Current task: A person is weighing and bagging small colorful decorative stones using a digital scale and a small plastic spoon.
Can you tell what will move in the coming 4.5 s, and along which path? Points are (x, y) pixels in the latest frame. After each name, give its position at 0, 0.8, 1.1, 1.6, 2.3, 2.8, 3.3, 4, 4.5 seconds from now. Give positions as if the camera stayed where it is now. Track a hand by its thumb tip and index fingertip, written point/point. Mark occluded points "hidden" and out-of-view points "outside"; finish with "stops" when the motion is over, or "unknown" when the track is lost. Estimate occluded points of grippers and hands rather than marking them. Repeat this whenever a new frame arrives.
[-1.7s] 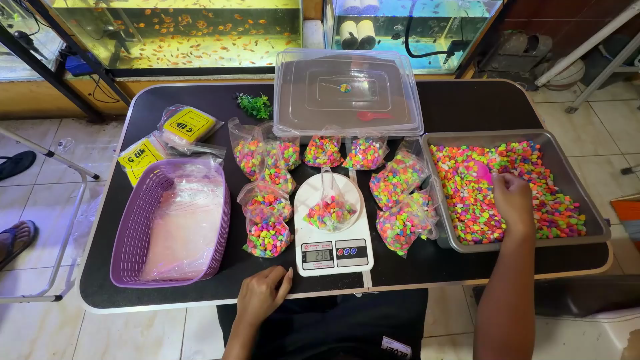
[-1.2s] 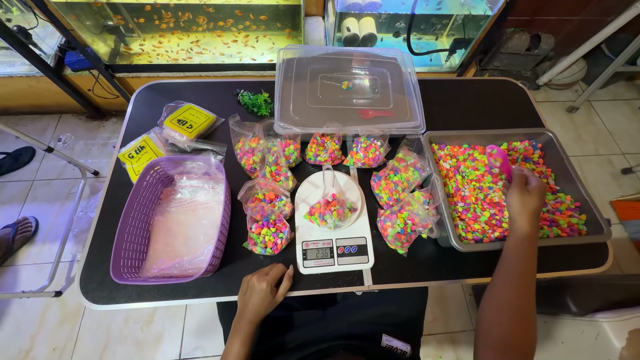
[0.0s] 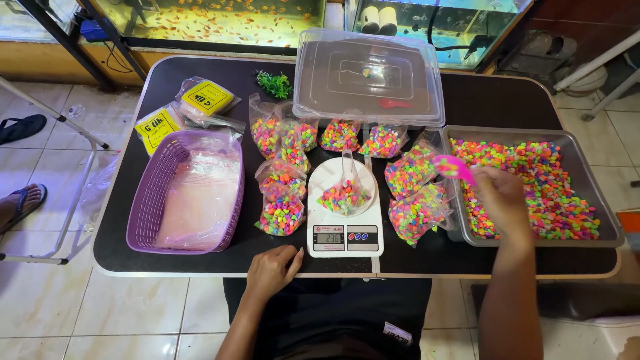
pink plastic spoon: (458, 169) (365, 185) (359, 187) (358, 185) (356, 184) (371, 187) (375, 182) (369, 187) (358, 186)
left hand: (301, 252)/(289, 263) (301, 252)/(289, 264) (301, 253)/(289, 263) (300, 254)/(289, 266) (332, 194)/(344, 185) (328, 194)/(338, 190) (325, 189)/(329, 187) (330, 190)/(333, 185) (329, 190)/(334, 183)
right hand: (475, 170)/(466, 184) (369, 185)/(385, 203) (359, 187)/(368, 188) (352, 188)/(365, 188) (361, 187)/(369, 189) (377, 188)/(384, 187) (380, 184)/(385, 193) (378, 185)/(382, 187) (361, 183)/(364, 183)

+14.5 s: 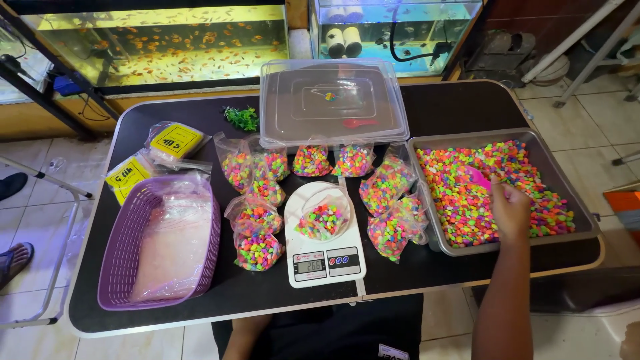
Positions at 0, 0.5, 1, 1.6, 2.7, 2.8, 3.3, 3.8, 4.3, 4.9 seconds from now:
pink plastic spoon: (481, 180) (475, 180) (478, 180) (475, 181) (355, 212) (347, 211) (402, 202) (472, 217) (453, 200) (451, 203)
right hand: (493, 180)/(492, 204) (488, 184)/(495, 202) (490, 185)/(495, 199) (488, 184)/(497, 203) (351, 214)/(353, 214) (344, 218)/(350, 214) (414, 215)/(415, 208) (481, 218)/(486, 225) (461, 200)/(464, 204) (458, 202)/(461, 204)

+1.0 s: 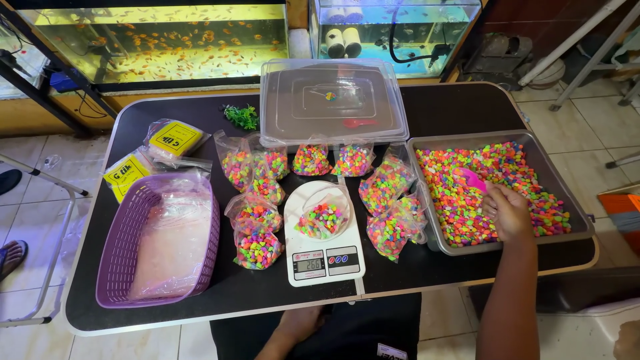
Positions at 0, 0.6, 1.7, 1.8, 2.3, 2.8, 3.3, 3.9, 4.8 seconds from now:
pink plastic spoon: (476, 182) (473, 183) (355, 212) (347, 212) (402, 203) (471, 219) (452, 202) stops
left hand: outside/(328, 344) (331, 314)/(337, 307) (302, 285)/(298, 265) (302, 285)/(296, 262) (306, 286)/(291, 256) stops
right hand: (488, 187)/(493, 201) (486, 187)/(495, 205) (350, 214)/(353, 214) (344, 218)/(350, 214) (414, 216)/(415, 210) (480, 220)/(484, 227) (460, 202)/(462, 206) (457, 204)/(460, 206) (459, 208)/(455, 212)

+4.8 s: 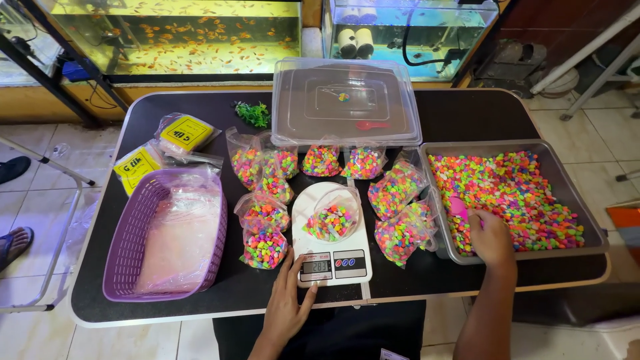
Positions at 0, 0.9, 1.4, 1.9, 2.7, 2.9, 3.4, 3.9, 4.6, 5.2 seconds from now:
pink plastic spoon: (461, 209) (458, 210) (457, 210) (464, 207) (492, 196) (499, 197) (471, 200) (379, 200) (398, 210) (495, 236)
left hand: (316, 286)/(303, 255) (316, 286)/(303, 254) (316, 286)/(303, 254) (315, 286)/(303, 254) (314, 284)/(302, 254) (316, 284)/(302, 253) (315, 285)/(302, 254) (317, 284)/(305, 254) (317, 285)/(304, 255) (303, 282)/(300, 256)
right hand: (471, 213)/(467, 217) (466, 210)/(470, 232) (465, 210)/(466, 231) (474, 209)/(472, 230) (502, 205)/(489, 210) (509, 207)/(495, 216) (483, 207)/(471, 213) (395, 205)/(386, 205) (402, 226)/(405, 212) (504, 237)/(509, 234)

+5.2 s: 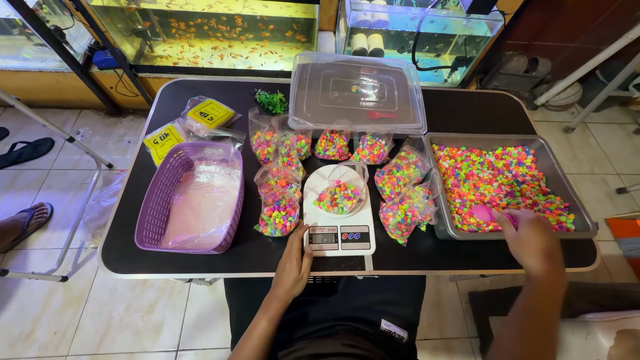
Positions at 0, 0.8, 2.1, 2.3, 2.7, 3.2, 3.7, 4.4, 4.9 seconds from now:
pink plastic spoon: (488, 215) (473, 201) (472, 194) (477, 191) (489, 183) (477, 170) (380, 171) (442, 176) (471, 183)
right hand: (497, 215)/(501, 215) (479, 195)/(486, 215) (483, 191)/(487, 209) (488, 188)/(486, 203) (503, 184)/(504, 198) (491, 173)/(490, 183) (395, 165)/(392, 179) (453, 182)/(457, 183) (477, 184)/(476, 200)

